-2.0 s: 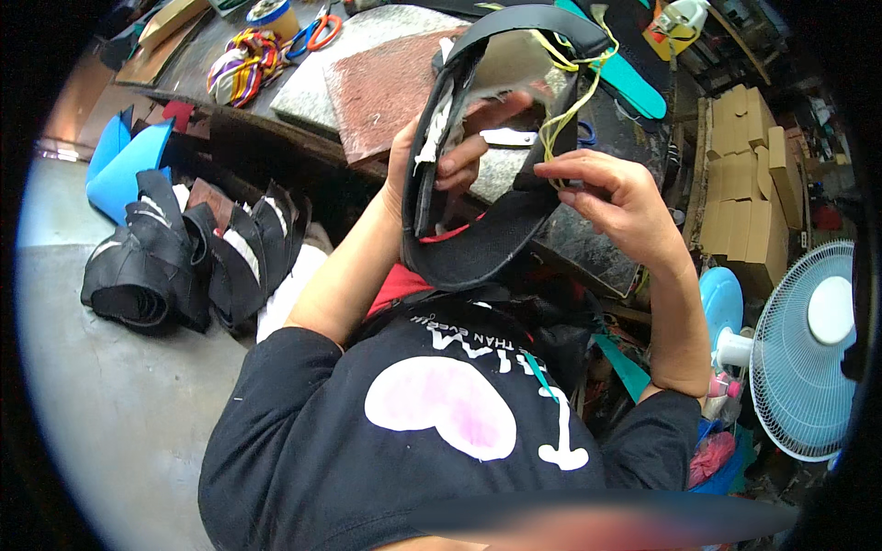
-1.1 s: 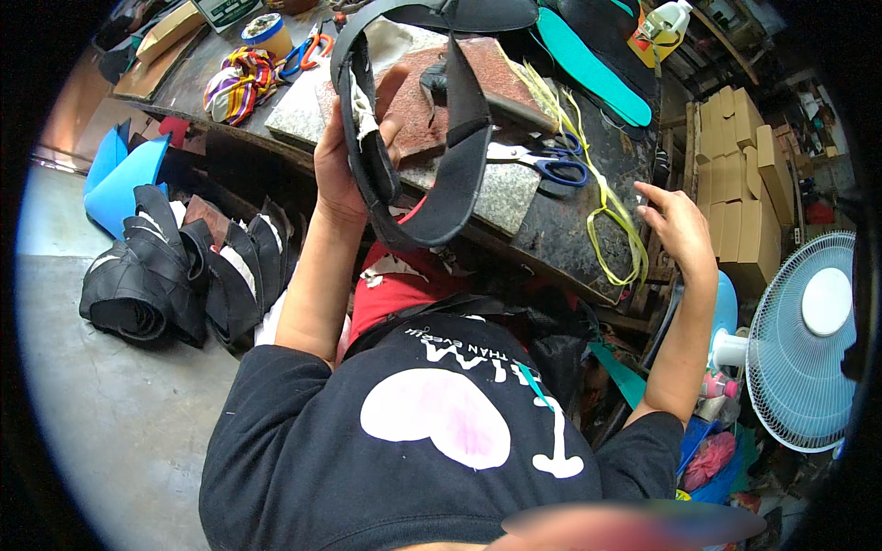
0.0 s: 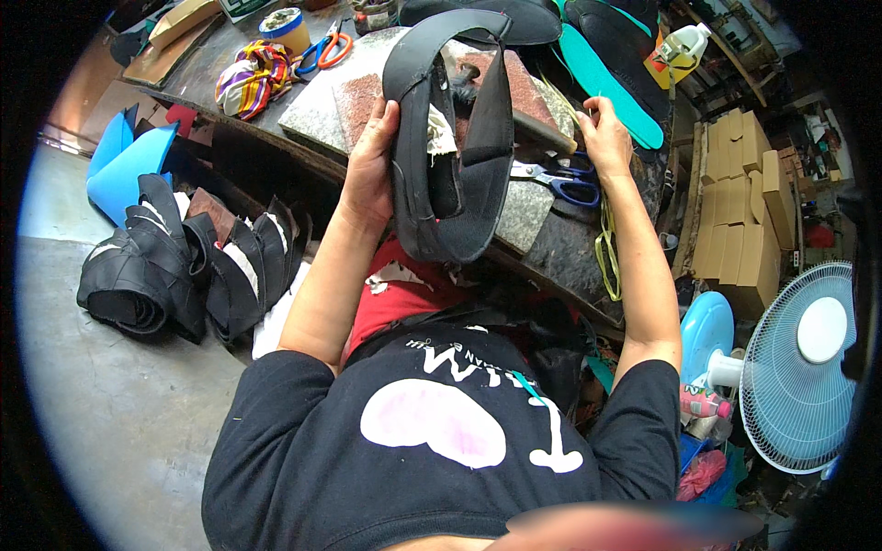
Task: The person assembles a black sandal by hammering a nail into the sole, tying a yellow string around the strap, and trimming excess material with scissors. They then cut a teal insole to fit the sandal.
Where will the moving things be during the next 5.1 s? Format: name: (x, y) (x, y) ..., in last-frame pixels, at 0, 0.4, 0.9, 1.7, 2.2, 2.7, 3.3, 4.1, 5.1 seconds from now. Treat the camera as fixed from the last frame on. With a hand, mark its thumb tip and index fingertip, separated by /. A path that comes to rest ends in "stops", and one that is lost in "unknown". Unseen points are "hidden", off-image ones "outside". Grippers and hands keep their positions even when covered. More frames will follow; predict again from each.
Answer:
black shoe upper: (444, 138) (441, 137) (502, 116) (468, 144) (446, 135) (474, 133) (515, 152) (510, 151) (469, 141)
yellow string: (590, 145) (598, 147) (565, 129) (546, 140) (587, 95) (545, 132) (570, 192) (533, 174) (516, 158)
yellow string length: hidden hidden hidden hidden hidden hidden hidden (640, 258) (602, 167)
left hand: (386, 105)/(412, 83) (375, 108)/(411, 94) (472, 100)/(498, 94) (417, 114)/(450, 104) (389, 108)/(442, 93) (432, 139)/(455, 116) (505, 148)/(497, 115) (504, 125)/(471, 89) (445, 91)/(441, 68)
right hand: (575, 115)/(585, 103) (591, 99)/(592, 103) (544, 125)/(539, 123) (569, 135)/(552, 138) (612, 134)/(605, 129) (561, 147)/(557, 151) (553, 135)/(538, 135) (510, 216)/(516, 211) (589, 195)/(583, 173)

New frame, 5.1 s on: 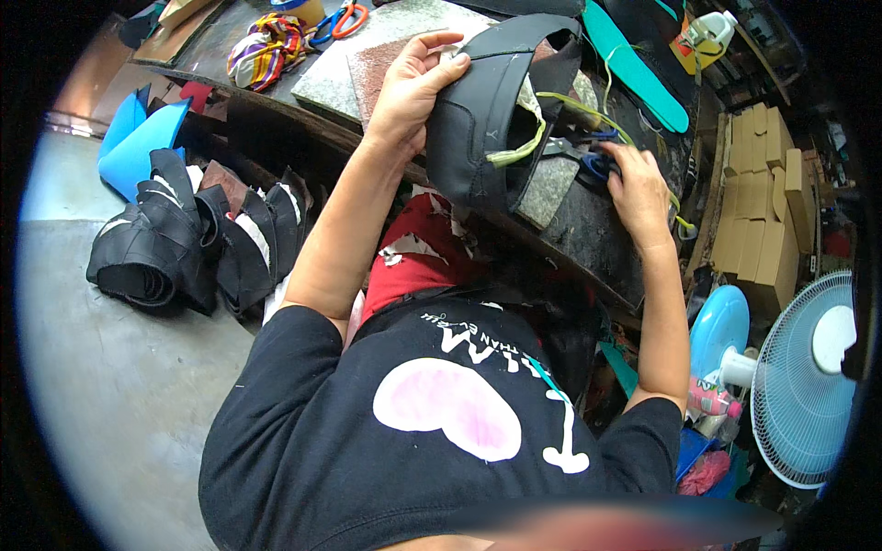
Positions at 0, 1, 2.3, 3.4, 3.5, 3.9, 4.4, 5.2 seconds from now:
black shoe upper: (489, 110) (478, 105) (488, 108) (504, 138) (503, 138) (512, 137) (506, 144) (512, 148)
yellow string: (537, 131) (506, 82) (532, 130) (503, 108) (484, 106) (512, 122) (546, 143) (519, 101)
blue-handled scissors: (586, 154) (621, 230) hidden (611, 159) stops
left hand: (465, 58)/(460, 36) (433, 46)/(435, 33) (444, 52)/(452, 33) (469, 108)/(481, 79) (455, 112)/(457, 87) (527, 118)/(536, 96) (480, 118)/(492, 108) (499, 110)/(494, 103)
right hand: (612, 173)/(607, 150) (641, 255)/(649, 237) (548, 133)/(528, 92) (517, 113)/(510, 92) (518, 108)/(517, 87) (505, 131)/(502, 117) (502, 123)/(494, 114) (510, 124)/(522, 112)

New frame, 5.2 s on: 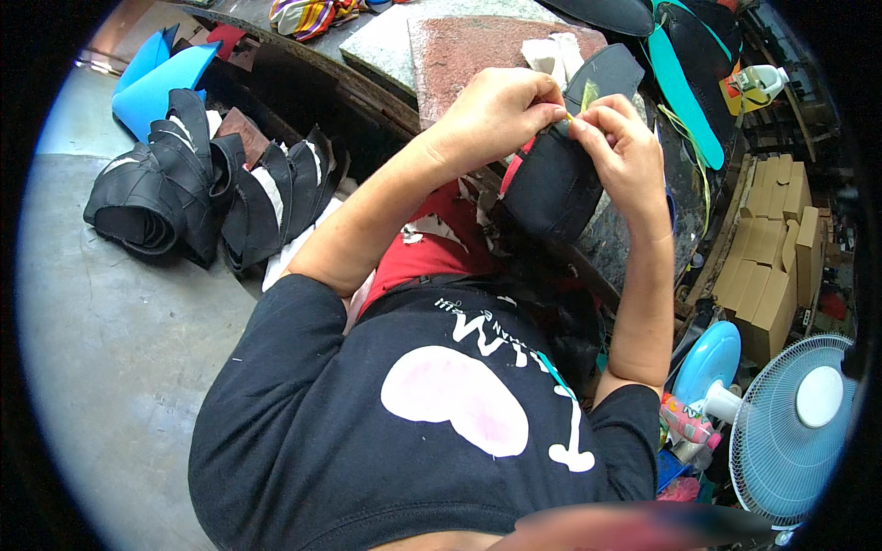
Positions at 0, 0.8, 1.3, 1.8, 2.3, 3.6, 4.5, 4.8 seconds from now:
black shoe upper: (565, 152) (569, 153) (559, 166) (547, 170) (543, 171) (548, 170) (607, 134) (584, 126)
yellow string: (582, 107) (559, 137) (562, 143) (558, 112) (559, 96) (552, 124) (584, 191) (561, 174)
left hand: (562, 112)/(555, 103) (535, 108)/(532, 101) (564, 135)/(563, 134) (549, 121)/(554, 122) (547, 117)/(540, 113) (553, 113)/(560, 119) (571, 205)/(601, 123) (541, 178)/(575, 110)
right hand: (568, 127)/(581, 119) (604, 177)/(606, 169) (566, 146)/(574, 144) (591, 109)/(575, 78) (550, 130)/(564, 102) (557, 130)/(564, 121) (617, 127)/(613, 136) (690, 144)/(673, 161)

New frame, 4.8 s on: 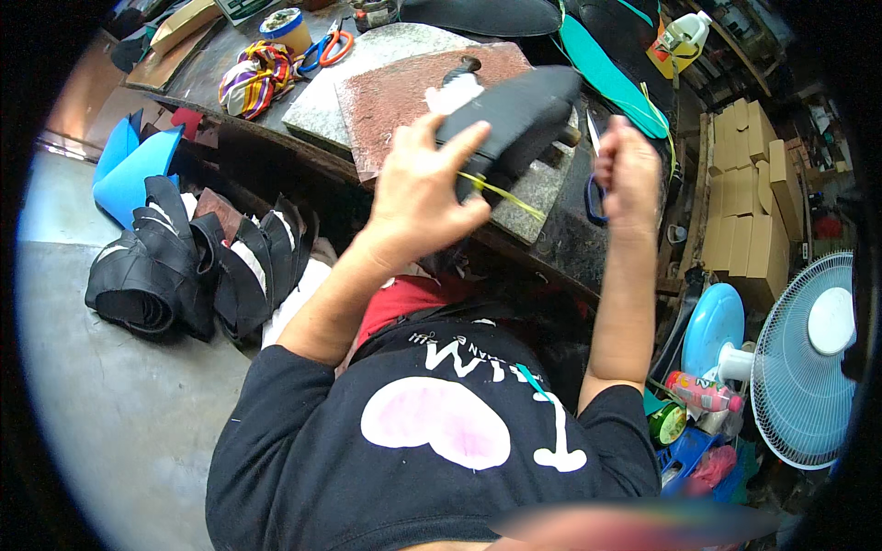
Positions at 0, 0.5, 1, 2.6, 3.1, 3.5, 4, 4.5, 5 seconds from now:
black shoe upper: (499, 138) (484, 187) (465, 138) (458, 169) (448, 150) (451, 147) (448, 145) (453, 159) (470, 140)
yellow string: (489, 189) (426, 140) (435, 57) (420, 82) (404, 86) (406, 80) (400, 70) (401, 80) (431, 57)
left hand: (473, 198)/(487, 126) (413, 158)/(451, 122) (410, 68)/(430, 36) (546, 98)/(532, 97) (516, 150)/(491, 144) (536, 143)/(511, 133) (545, 138)/(509, 106) (512, 100)/(509, 109) (466, 132)/(454, 124)
right hand: (616, 120)/(604, 141) (653, 111)/(606, 103) (613, 103)/(609, 92) (590, 140)/(590, 145) (542, 155)/(533, 144) (525, 158)/(518, 144) (543, 151)/(527, 147) (531, 155)/(523, 140) (575, 122)/(570, 119)

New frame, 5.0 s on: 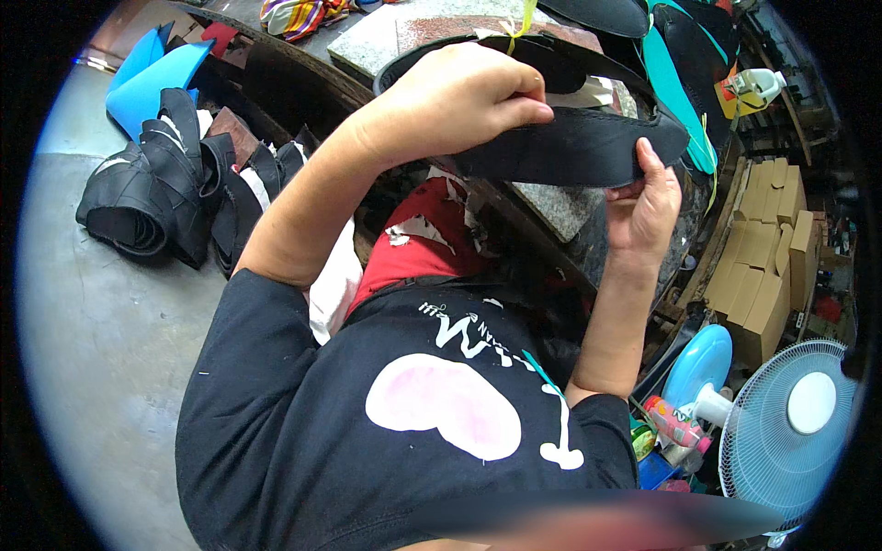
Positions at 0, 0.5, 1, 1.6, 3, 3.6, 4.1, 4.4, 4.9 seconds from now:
black shoe upper: (540, 121) (542, 111) (549, 108) (521, 78) (525, 64) (530, 76) stops
yellow string: (524, 23) (506, 14) (497, 8) outside (480, 25) (492, 27) (486, 29) stops
blue-handled scissors: hidden hidden hidden (647, 198) (646, 196) (626, 223) (612, 228) (602, 226) (599, 225)
left hand: (544, 113)/(530, 100) (550, 126)/(536, 98) (523, 110)/(526, 89) (532, 71)/(536, 63) (541, 130)/(540, 124) (549, 151)/(550, 144) (552, 154)/(548, 150) (552, 153)/(553, 149) (561, 151)/(557, 147)
right hand: (648, 138)/(643, 132) (661, 137)/(650, 118) (622, 141)/(602, 138) (645, 224)/(660, 221) (652, 246)/(685, 222) (614, 261)/(658, 258) (597, 262)/(639, 256) (585, 254)/(623, 251) (582, 247)/(604, 250)

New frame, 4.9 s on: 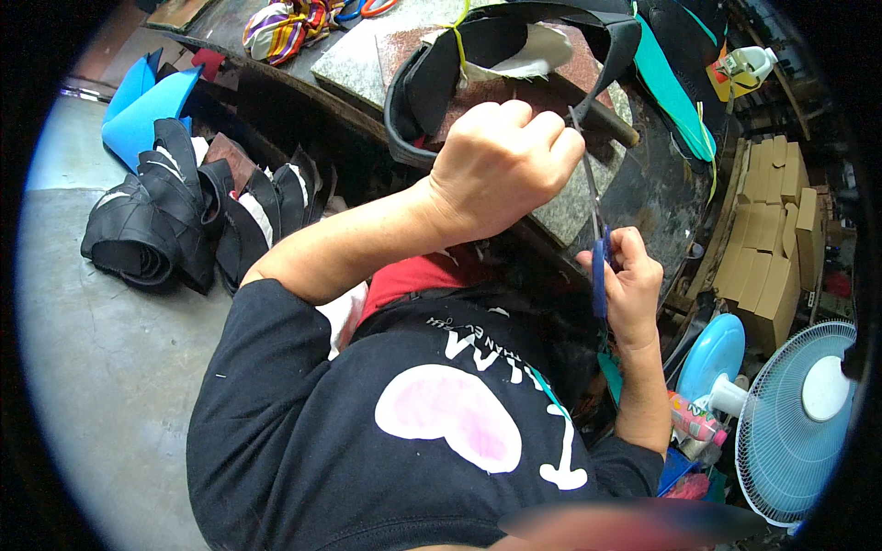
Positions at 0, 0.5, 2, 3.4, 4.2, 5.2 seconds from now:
black shoe upper: (510, 80) (508, 68) (613, 218) (587, 219) (582, 219) (419, 194)
yellow string: (458, 34) (457, 28) (550, 280) (565, 256) (559, 264) (430, 292)
blue-handled scissors: (597, 227) (652, 218) hidden hidden hidden (633, 230)
left hand: (551, 156)/(547, 152) (544, 143)/(539, 139) (576, 194)/(588, 127) (594, 191)/(596, 160) (593, 192)/(596, 144) (421, 155)/(421, 107)
right hand: (582, 250)/(605, 251) (641, 233)/(662, 250) (722, 189)/(717, 158) (615, 208)/(596, 211) (616, 219)/(626, 208) (478, 243)/(471, 185)

